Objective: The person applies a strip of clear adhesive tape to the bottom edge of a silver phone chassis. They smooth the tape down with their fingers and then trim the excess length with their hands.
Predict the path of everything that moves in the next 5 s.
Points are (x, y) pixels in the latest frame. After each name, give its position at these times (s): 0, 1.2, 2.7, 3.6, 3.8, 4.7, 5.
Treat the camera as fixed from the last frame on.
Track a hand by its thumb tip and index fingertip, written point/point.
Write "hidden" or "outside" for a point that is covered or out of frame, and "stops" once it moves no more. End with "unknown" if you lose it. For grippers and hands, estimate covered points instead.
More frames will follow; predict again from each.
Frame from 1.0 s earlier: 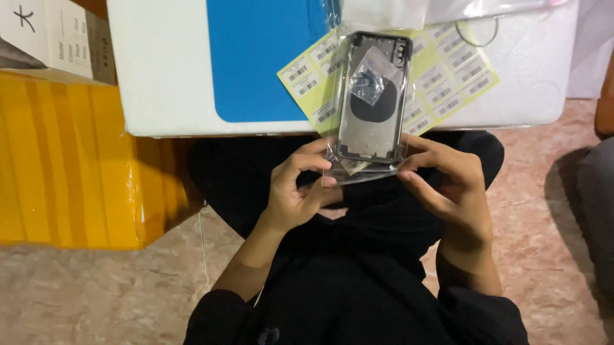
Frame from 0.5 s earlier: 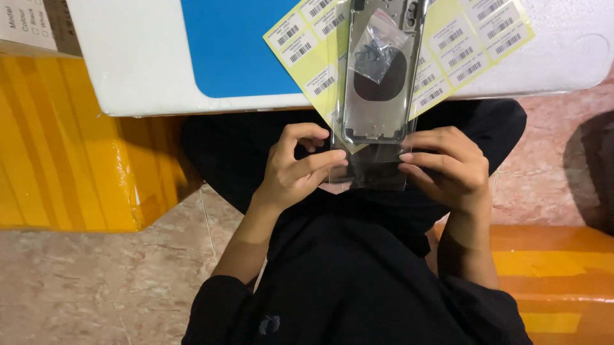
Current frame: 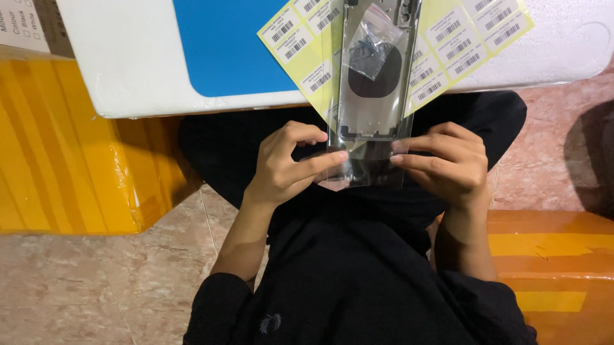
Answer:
left hand: (333, 151)/(346, 155) (335, 162)/(337, 164) (333, 153)/(326, 153) (324, 151)/(348, 138) (323, 150)/(347, 134) (331, 143)/(310, 125) (330, 130)/(305, 121)
right hand: (400, 156)/(394, 162) (407, 163)/(406, 162) (397, 155)/(406, 155) (391, 157)/(394, 142) (391, 158)/(395, 143) (401, 143)/(430, 105) (390, 137)/(433, 90)

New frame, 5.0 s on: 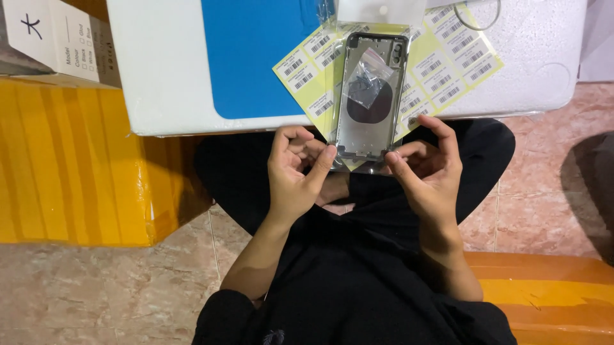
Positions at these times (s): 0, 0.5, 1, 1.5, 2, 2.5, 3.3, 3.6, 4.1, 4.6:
silver phone chassis in clear plastic sleeve: (370, 97) (370, 98) (369, 103) (368, 104) (368, 105) (369, 108) (369, 111) (371, 115) (371, 132) (341, 178)
left hand: (333, 147)/(311, 138) (351, 144)/(319, 136) (311, 148)/(308, 151) (339, 170)/(346, 187) (346, 161)/(340, 192) (334, 157)/(334, 177) (340, 159)/(336, 181) (338, 159)/(337, 164) (329, 168)/(336, 181) (370, 214)/(360, 172)
right hand: (387, 155)/(423, 115) (376, 153)/(426, 111) (408, 150)/(434, 116) (395, 169)/(430, 126) (395, 172)/(427, 127) (402, 157)/(434, 124) (395, 167)/(426, 135) (400, 166)/(427, 132) (383, 191)/(418, 154) (363, 275)/(376, 240)

